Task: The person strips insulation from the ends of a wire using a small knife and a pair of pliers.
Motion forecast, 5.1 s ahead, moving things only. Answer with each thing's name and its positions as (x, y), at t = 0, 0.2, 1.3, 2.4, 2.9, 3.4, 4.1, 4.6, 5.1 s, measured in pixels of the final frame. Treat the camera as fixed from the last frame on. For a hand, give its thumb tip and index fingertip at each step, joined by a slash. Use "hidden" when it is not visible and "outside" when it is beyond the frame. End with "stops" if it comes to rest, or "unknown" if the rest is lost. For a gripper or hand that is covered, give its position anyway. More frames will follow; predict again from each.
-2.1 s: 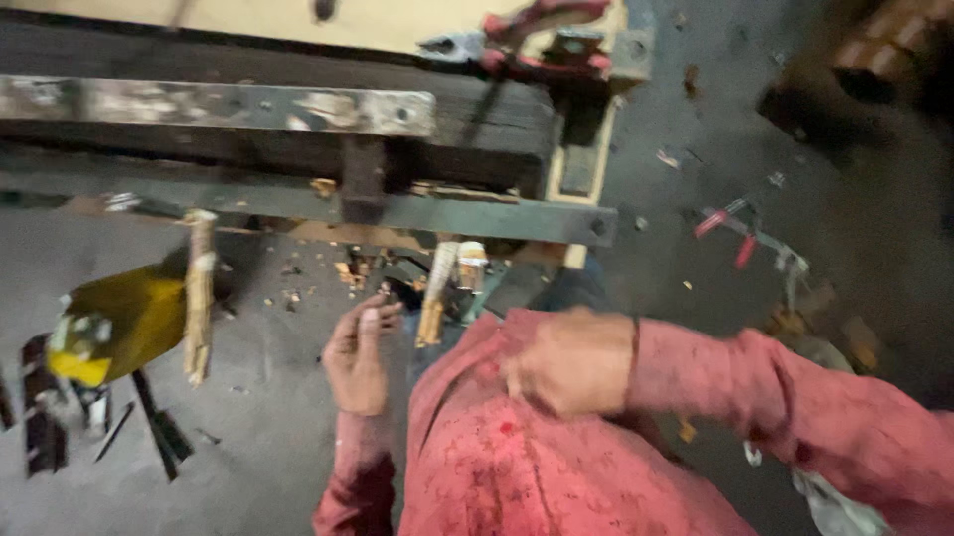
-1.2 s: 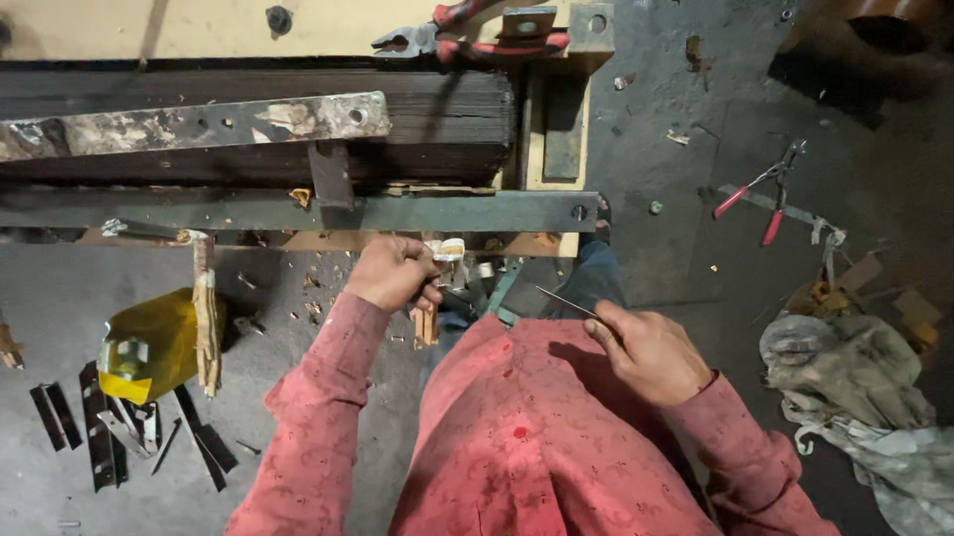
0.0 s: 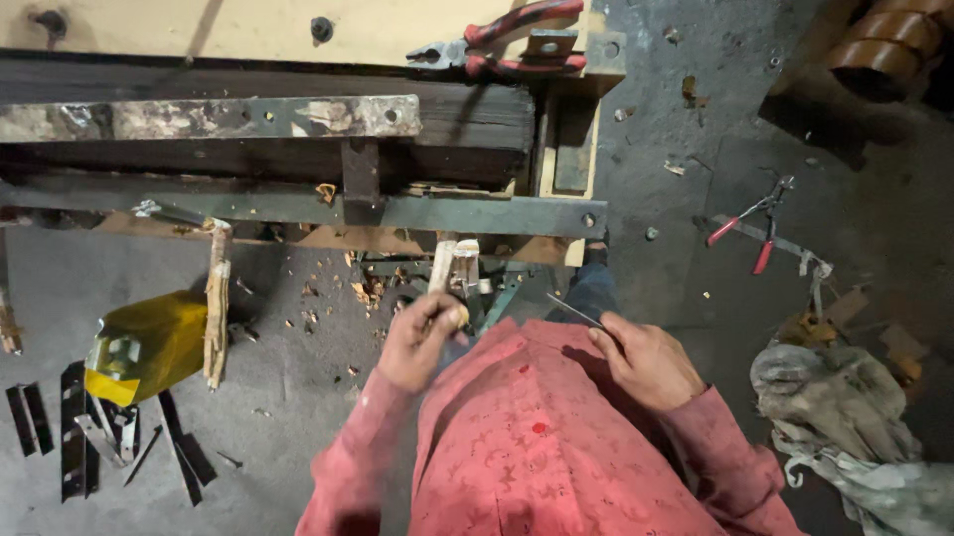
small knife with dark handle: (587, 319) (577, 317) (649, 276) (597, 298) (556, 244) (550, 228) (529, 282) (661, 391) hidden
left hand: (455, 315)/(458, 315) (443, 342)/(442, 346) (378, 357)/(382, 352) (490, 256)/(513, 260) (484, 264)/(480, 241) (488, 263)/(480, 237) (496, 265)/(488, 236) (496, 265)/(486, 234) (526, 291)/(508, 249)
right hand: (594, 333)/(606, 338) (584, 331)/(591, 331) (654, 293)/(660, 294) (584, 312)/(590, 287) (520, 244)/(514, 231) (517, 250)/(514, 236) (522, 293)/(509, 258) (571, 418)/(556, 353) (660, 453)/(653, 350)

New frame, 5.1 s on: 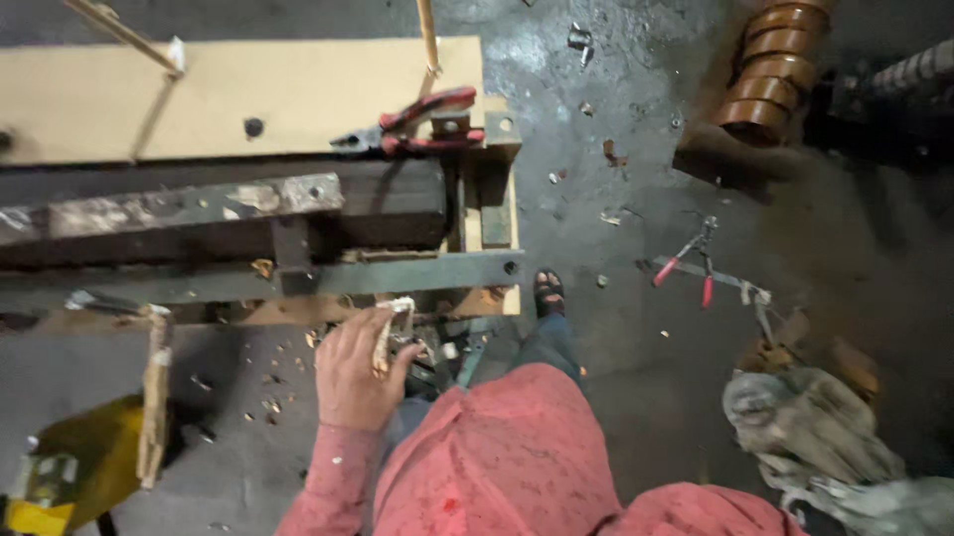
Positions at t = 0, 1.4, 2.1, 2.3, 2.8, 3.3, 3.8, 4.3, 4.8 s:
small knife with dark handle: hidden (464, 299) (399, 298) (399, 303) (358, 311) (372, 269) (384, 250) (445, 288) (404, 344)
left hand: (413, 347)/(388, 310) (360, 314)/(354, 297) (357, 316)/(362, 292) (364, 318)/(365, 299) (378, 333)/(358, 303) (364, 305)/(361, 295) (358, 303)/(347, 284) (359, 331)/(349, 310) (360, 331)/(350, 304)
right hand: (407, 497)/(376, 408) (426, 316)/(423, 291) (378, 312)/(377, 296) (375, 320)/(374, 296) (358, 325)/(351, 310) (354, 310)/(363, 285) (363, 296)/(369, 291) (415, 307)/(406, 292) (398, 346)/(371, 302)

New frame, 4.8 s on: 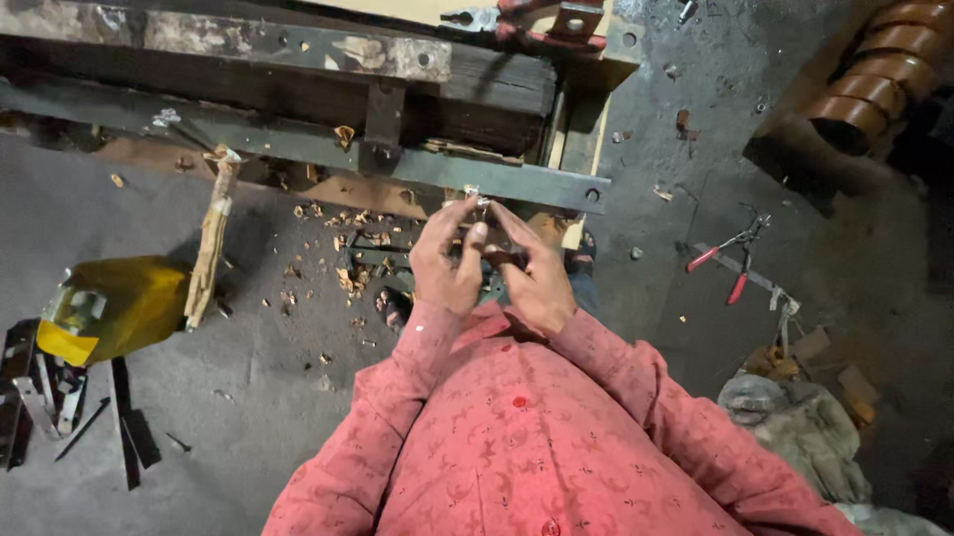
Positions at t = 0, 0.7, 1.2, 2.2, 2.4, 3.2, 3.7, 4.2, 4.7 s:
small knife with dark handle: (510, 253) (505, 243) (519, 239) (555, 260) (554, 269) (537, 230) (534, 222) (521, 214) (517, 210)
left hand: (475, 228)/(473, 199) (469, 218)/(470, 189) (467, 208)/(471, 194) (465, 227)/(473, 227) (474, 229)/(482, 233) (467, 245)/(470, 245) (460, 213)/(468, 213) (466, 223)/(470, 217) (434, 235)/(428, 231)
right hand: (502, 255)/(490, 204) (503, 261)/(498, 195) (499, 252)/(490, 199) (538, 277)/(547, 244) (541, 282)/(548, 256) (554, 239)/(551, 236) (548, 237)/(554, 234) (541, 227)/(537, 223) (522, 266)/(513, 265)

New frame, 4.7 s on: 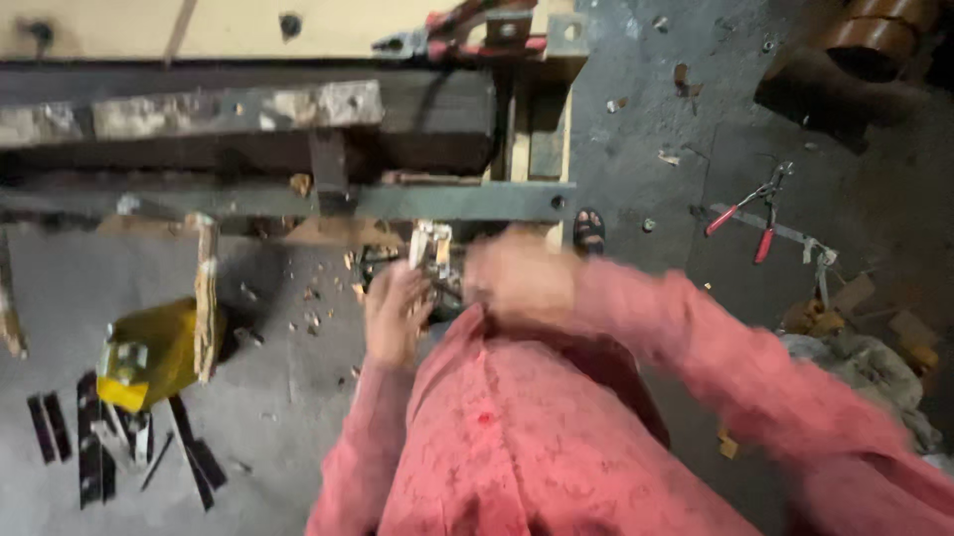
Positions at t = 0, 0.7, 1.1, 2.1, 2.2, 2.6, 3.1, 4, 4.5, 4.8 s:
small knife with dark handle: (470, 241) (462, 235) (468, 286) (455, 285) (453, 285) (448, 284) (462, 278) (529, 279) (468, 247) (441, 289)
left hand: (400, 274)/(399, 266) (365, 361)/(377, 352) (348, 372)/(361, 363) (354, 315)/(371, 309) (345, 313)/(363, 305) (353, 307)/(370, 299) (346, 322)/(362, 313) (419, 253)/(416, 269) (372, 267)/(377, 280) (373, 315)/(373, 307)
right hand: (480, 302)/(474, 299) (471, 245)/(487, 244) (485, 303)/(493, 298) (465, 343)/(453, 335) (465, 343)/(456, 346) (466, 317)/(475, 313) (485, 321)/(485, 308) (533, 290)/(547, 301) (477, 257)/(495, 256) (486, 286)/(469, 285)

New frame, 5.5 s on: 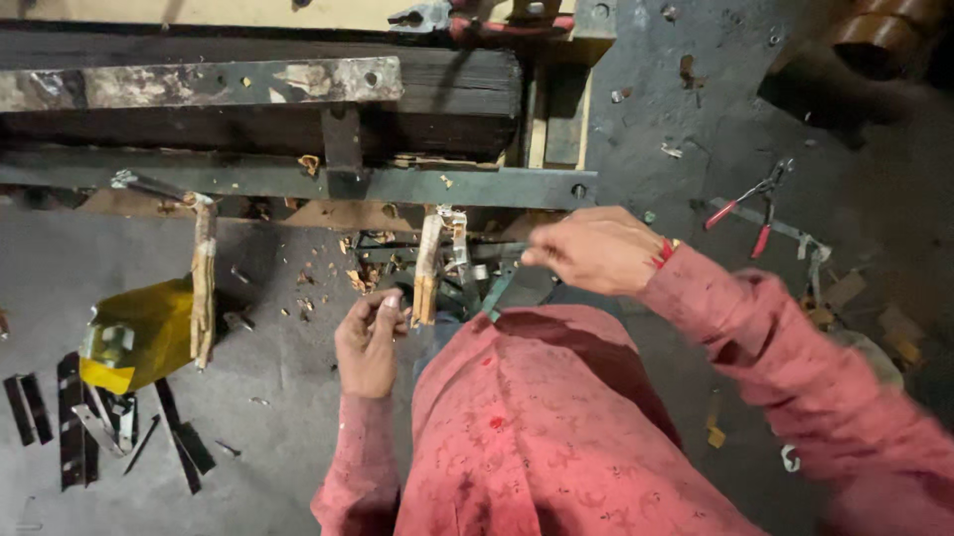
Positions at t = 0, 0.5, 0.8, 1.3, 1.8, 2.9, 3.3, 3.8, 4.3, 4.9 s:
small knife with dark handle: (516, 246) (503, 241) (525, 246) (501, 227) (512, 236) (507, 288) (561, 191) (555, 155) (581, 200) hidden
left hand: (391, 301)/(399, 295) (468, 252)/(443, 226) (471, 243)/(460, 195) (473, 229)/(468, 196) (336, 303)/(335, 283) (485, 302)/(488, 285) (431, 286)/(414, 264) (436, 301)/(426, 283) (448, 280)/(441, 266) (569, 225)/(568, 178)
right hand: (529, 262)/(555, 261) (510, 248)/(521, 235) (531, 253)/(545, 243) (494, 232)/(505, 225) (498, 248)/(511, 245) (508, 305)/(524, 292) (562, 206)/(583, 223) (555, 171)/(586, 177) (581, 220)/(596, 235) (488, 228)/(503, 243)

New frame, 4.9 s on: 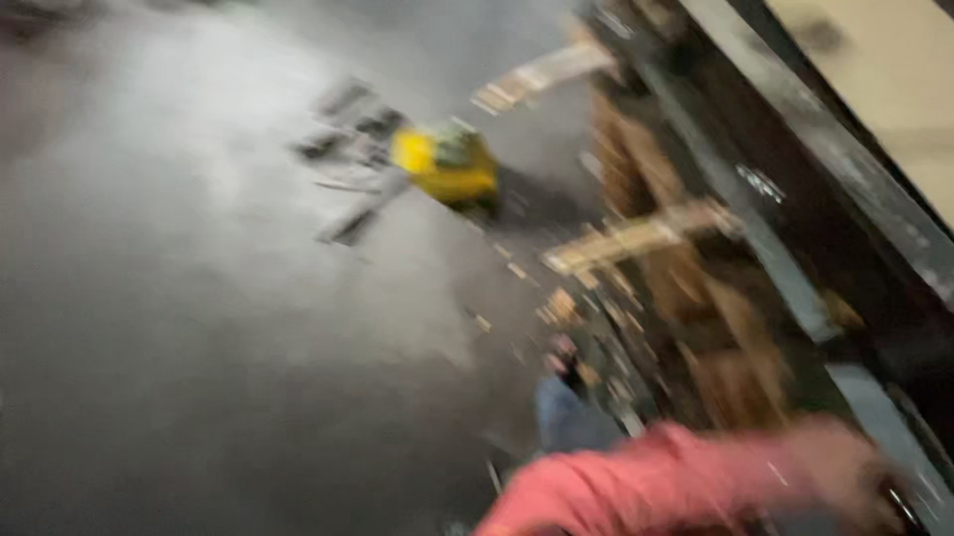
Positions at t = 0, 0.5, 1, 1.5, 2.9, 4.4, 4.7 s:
small knife with dark handle: hidden hidden outside outside (793, 516) (800, 507) (796, 501)
left hand: (840, 498)/(864, 470) (731, 425)/(759, 402) (751, 423)/(774, 423) (743, 367)/(735, 374) (781, 408)/(775, 399) (732, 397)/(727, 407) (724, 410)/(723, 419)
right hand: (747, 408)/(737, 427) (765, 393)/(754, 409) outside outside (794, 518)/(788, 520) (805, 514)/(794, 518) (800, 508)/(793, 514)

